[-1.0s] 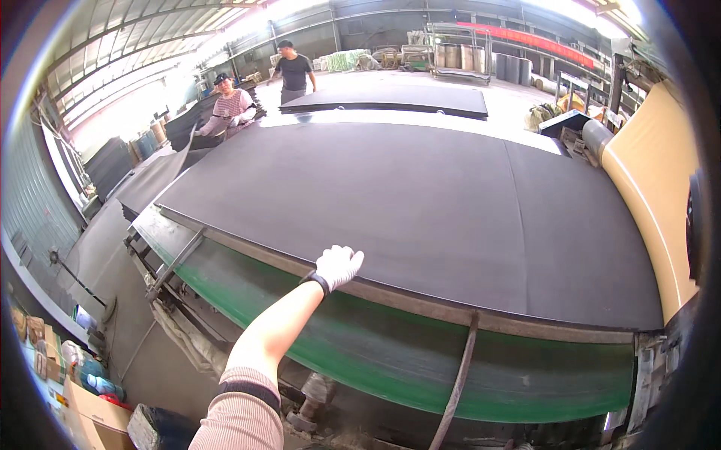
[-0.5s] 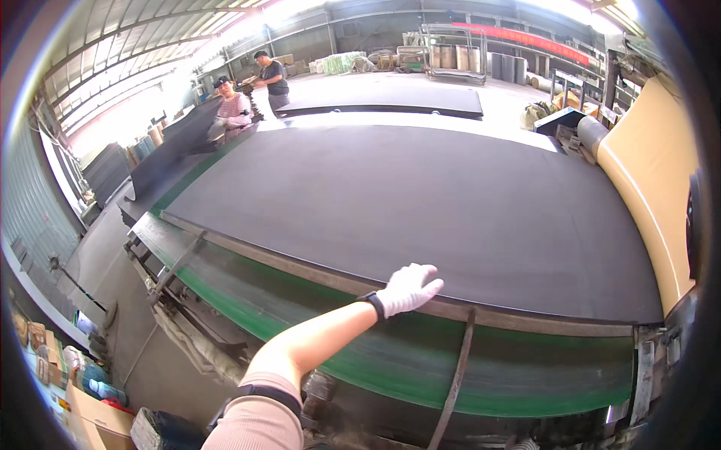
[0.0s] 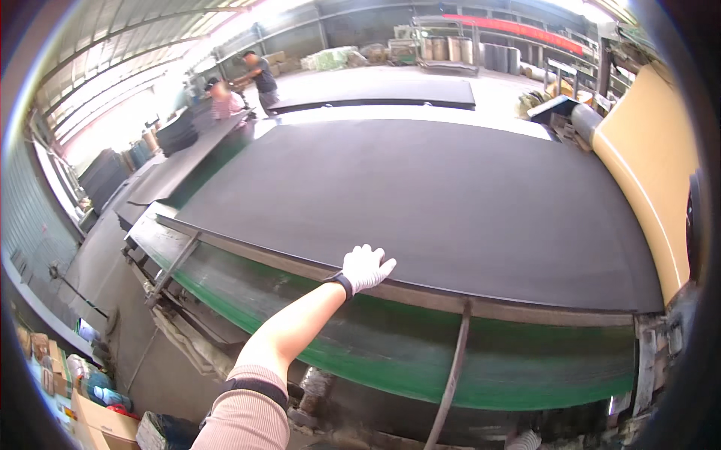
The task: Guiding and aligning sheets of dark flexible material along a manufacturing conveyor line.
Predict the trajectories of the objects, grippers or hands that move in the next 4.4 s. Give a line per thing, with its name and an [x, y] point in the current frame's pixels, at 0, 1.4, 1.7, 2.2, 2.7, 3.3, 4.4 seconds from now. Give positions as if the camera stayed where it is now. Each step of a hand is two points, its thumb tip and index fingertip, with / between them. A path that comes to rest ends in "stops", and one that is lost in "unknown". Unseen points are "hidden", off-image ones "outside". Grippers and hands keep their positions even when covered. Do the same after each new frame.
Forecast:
dark flexible sheet: [434, 200] [448, 201] [473, 205] [473, 205] [473, 205] [473, 205] hidden
dark flexible sheet: [191, 157] [191, 157] [191, 157] [296, 187] [322, 183] [386, 185] [425, 185]
left hand: [396, 263]/[381, 259] [436, 294]/[434, 280] [333, 248]/[324, 233] [374, 256]/[366, 254] [341, 251]/[337, 247] [407, 267]/[406, 252] [466, 269]/[468, 261]

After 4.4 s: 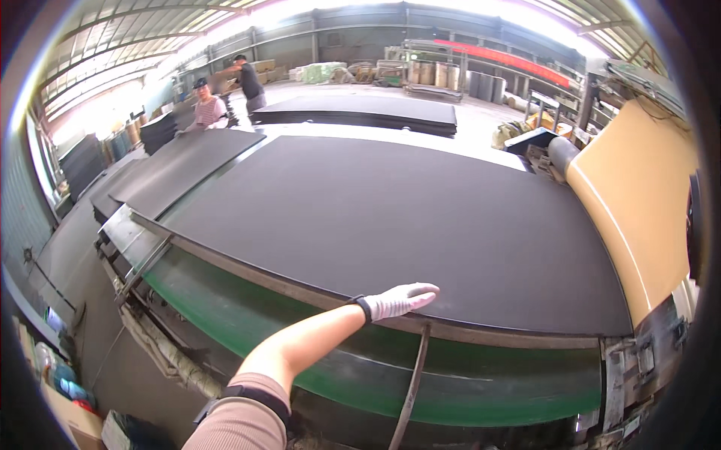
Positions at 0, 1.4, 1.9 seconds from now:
dark flexible sheet: [394, 214] [460, 233] [460, 233]
dark flexible sheet: [186, 166] [247, 187] [324, 207]
left hand: [429, 295]/[432, 288] [313, 255]/[308, 245] [382, 304]/[370, 296]

